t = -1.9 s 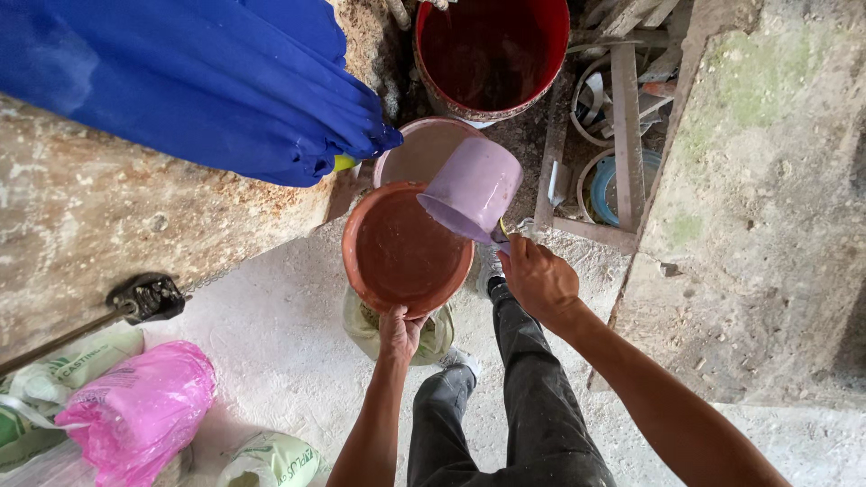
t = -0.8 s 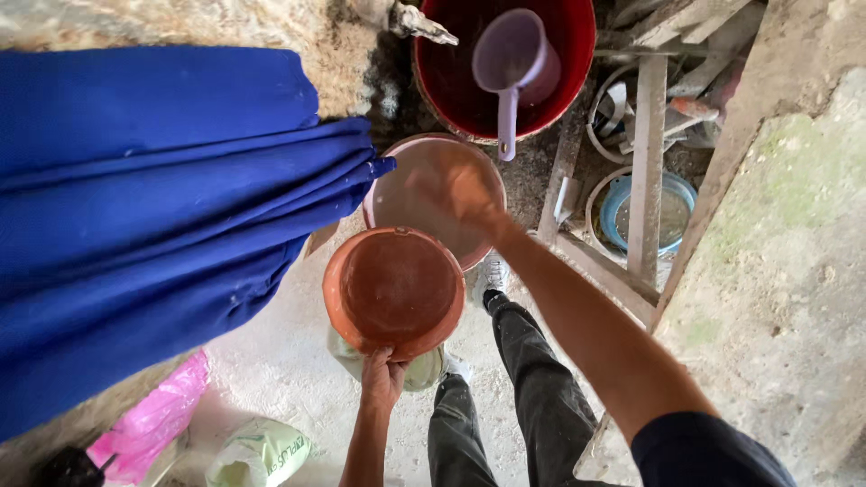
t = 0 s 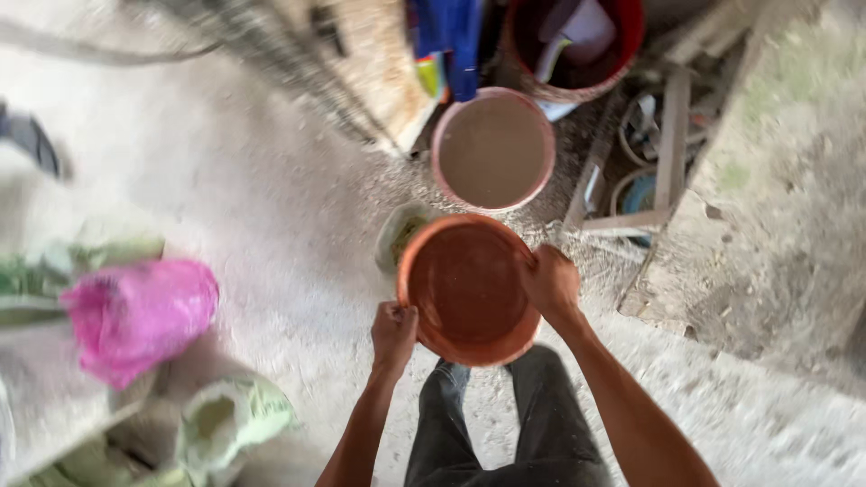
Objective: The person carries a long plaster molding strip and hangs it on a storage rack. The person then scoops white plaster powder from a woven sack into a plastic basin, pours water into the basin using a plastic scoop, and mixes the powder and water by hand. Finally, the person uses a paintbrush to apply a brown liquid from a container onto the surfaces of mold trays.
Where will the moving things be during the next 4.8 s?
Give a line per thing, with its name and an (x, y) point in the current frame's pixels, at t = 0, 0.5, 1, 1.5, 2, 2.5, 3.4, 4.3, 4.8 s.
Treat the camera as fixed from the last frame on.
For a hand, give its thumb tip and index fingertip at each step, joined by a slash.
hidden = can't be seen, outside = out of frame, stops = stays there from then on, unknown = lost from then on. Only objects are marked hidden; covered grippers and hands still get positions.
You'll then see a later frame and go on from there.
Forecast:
orange plastic basin: (470, 289) (452, 406) (354, 429) (216, 376) (198, 338) (179, 354) stops
open pale green plaster sack: (230, 423) (230, 423) (230, 423) (230, 423) (230, 423) (234, 412) (246, 444) (250, 436) (242, 434)
left hand: (412, 308)/(405, 310) (406, 426)/(401, 426) (337, 458)/(334, 461) (239, 402)/(238, 408) (227, 355)/(224, 360) (212, 422)/(186, 431) (240, 468)/outside (205, 468)/(202, 480) (208, 462)/(201, 469)
right hand: (518, 255)/(537, 267) (493, 346)/(511, 346) (391, 360)/(410, 353) (229, 326)/(250, 319) (196, 315)/(214, 306) (189, 401)/(190, 375) (207, 454)/(222, 440) (187, 466)/(208, 445) (150, 447)/(165, 432)

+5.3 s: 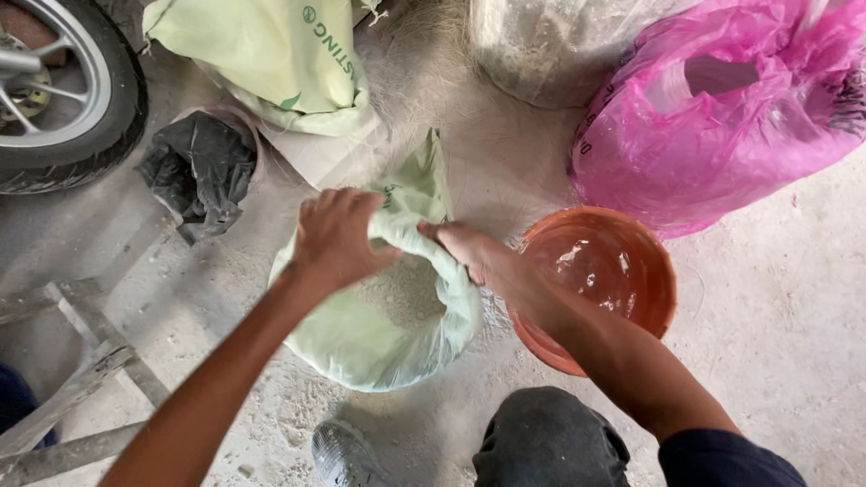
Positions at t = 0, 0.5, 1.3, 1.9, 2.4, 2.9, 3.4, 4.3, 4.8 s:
open pale green plaster sack: (380, 284) (383, 257) (383, 245) (407, 243) (405, 235) (423, 248) (426, 250) (424, 263) (444, 261)
left hand: (394, 259)/(374, 195) (371, 174)/(364, 148) (326, 304)/(333, 277) (314, 276)/(364, 279) (362, 235)/(298, 235) (465, 299)/(461, 283) (432, 293)/(422, 294) (427, 165)/(412, 144) (446, 214)/(417, 158)
right hand: (421, 225)/(421, 244) (430, 334)/(464, 285) (452, 256)/(469, 230) (449, 115)/(471, 136) (414, 252)/(418, 235) (404, 213)/(412, 198) (422, 242)/(414, 253) (559, 237)/(547, 227) (626, 290)/(629, 283)

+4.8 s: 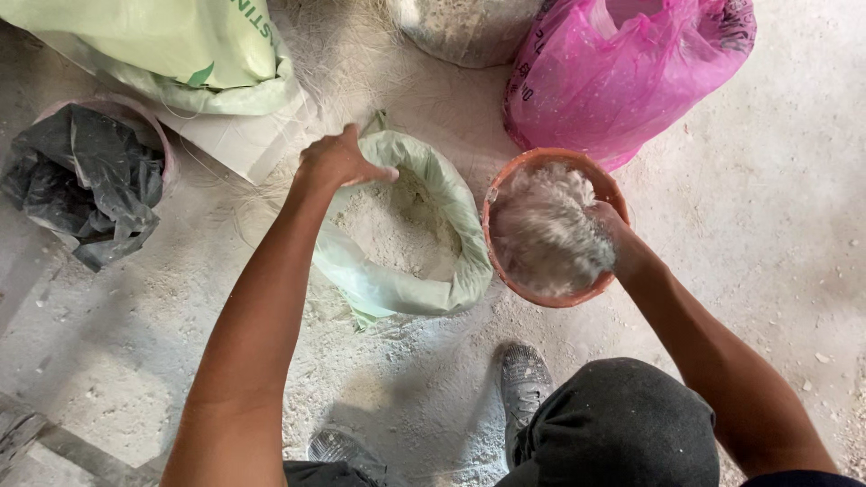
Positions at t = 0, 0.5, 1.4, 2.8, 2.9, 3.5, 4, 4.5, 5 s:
left hand: (393, 182)/(350, 130) (387, 152)/(381, 141) (342, 176)/(285, 187) (396, 278)/(401, 270) (394, 273)/(403, 260) (390, 273)/(396, 257) (384, 270)/(386, 259) (387, 269)/(392, 257) (392, 271)/(402, 262)
right hand: (568, 226)/(568, 220) (355, 227)/(351, 208) (405, 205)/(381, 210) (382, 200)/(383, 191) (394, 215)/(393, 205) (424, 215)/(404, 220) (561, 195)/(541, 194) (542, 226)/(551, 204) (360, 230)/(364, 216)

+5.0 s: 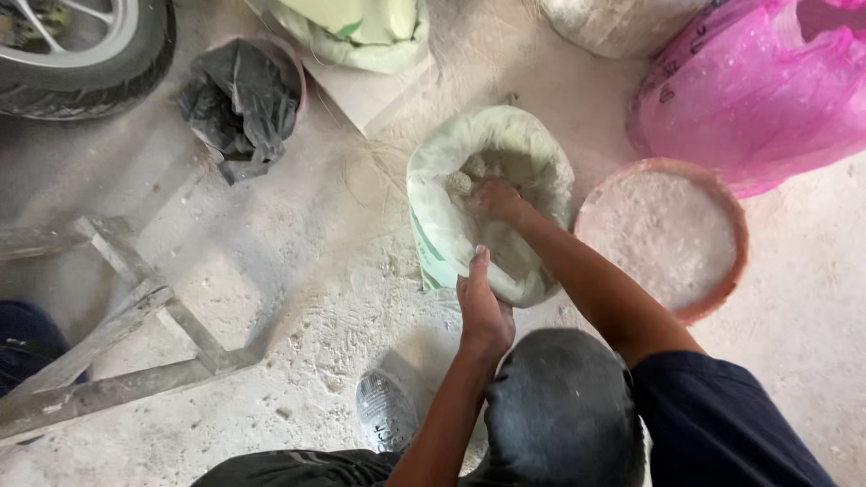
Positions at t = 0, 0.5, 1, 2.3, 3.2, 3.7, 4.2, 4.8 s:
open pale green plaster sack: (490, 206) (489, 208) (490, 208) (482, 196) (483, 204) (479, 203) (452, 185) (477, 199)
left hand: (476, 251)/(487, 244) (483, 248)/(488, 234) (478, 233)/(429, 249) (512, 131)/(484, 84) (505, 269)/(480, 267) (502, 260)/(485, 269) (442, 254)/(453, 255) (473, 241)/(469, 263)
right hand: (451, 203)/(457, 190) (508, 213)/(484, 214) (667, 202)/(642, 193) (456, 191)/(452, 185) (487, 207)/(465, 214) (644, 193)/(616, 187) (677, 232)/(658, 231) (550, 181)/(541, 162)

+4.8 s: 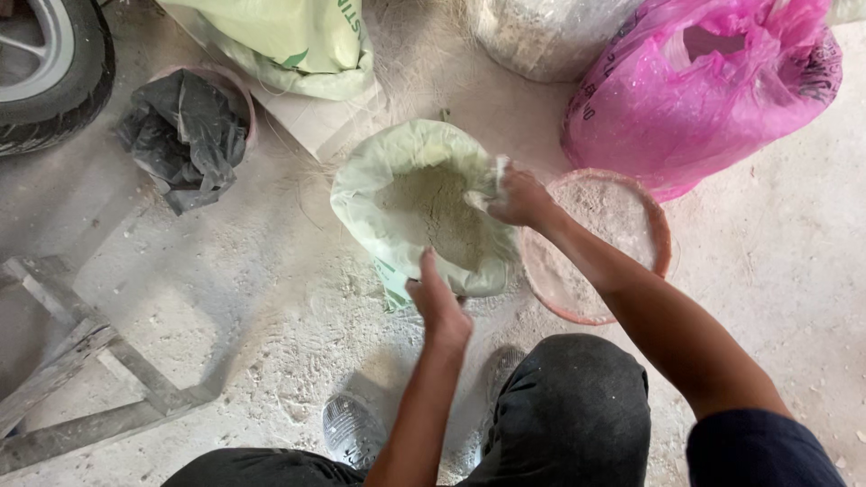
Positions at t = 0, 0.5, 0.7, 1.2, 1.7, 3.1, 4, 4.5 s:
open pale green plaster sack: (426, 211) (456, 208) (441, 207) (441, 210) (434, 213) (434, 207) (443, 218) (438, 214)
left hand: (425, 251)/(424, 273) (437, 246)/(410, 253) (424, 251)/(411, 247) (446, 262)/(432, 257) (439, 257)/(420, 258) (434, 252)/(428, 256) (446, 265)/(441, 255) (438, 259)/(430, 253)
right hand: (493, 192)/(485, 175) (453, 211)/(464, 179) (415, 195)/(419, 174) (424, 252)/(420, 241) (459, 226)/(455, 219) (563, 207)/(560, 183) (441, 260)/(436, 261) (511, 220)/(501, 216)

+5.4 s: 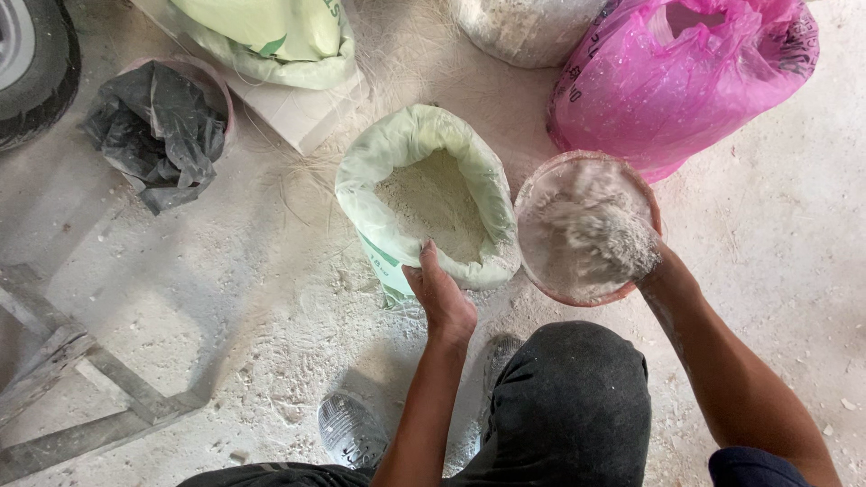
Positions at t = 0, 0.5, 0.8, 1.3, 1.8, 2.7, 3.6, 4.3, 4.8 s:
right hand: (609, 211)/(593, 210) (599, 216)/(592, 214) (563, 183)/(557, 162) (402, 193)/(404, 193) (426, 238)/(426, 244) (602, 205)/(587, 204) (530, 185)/(525, 180) (420, 254)/(415, 252) (468, 201)/(448, 206)

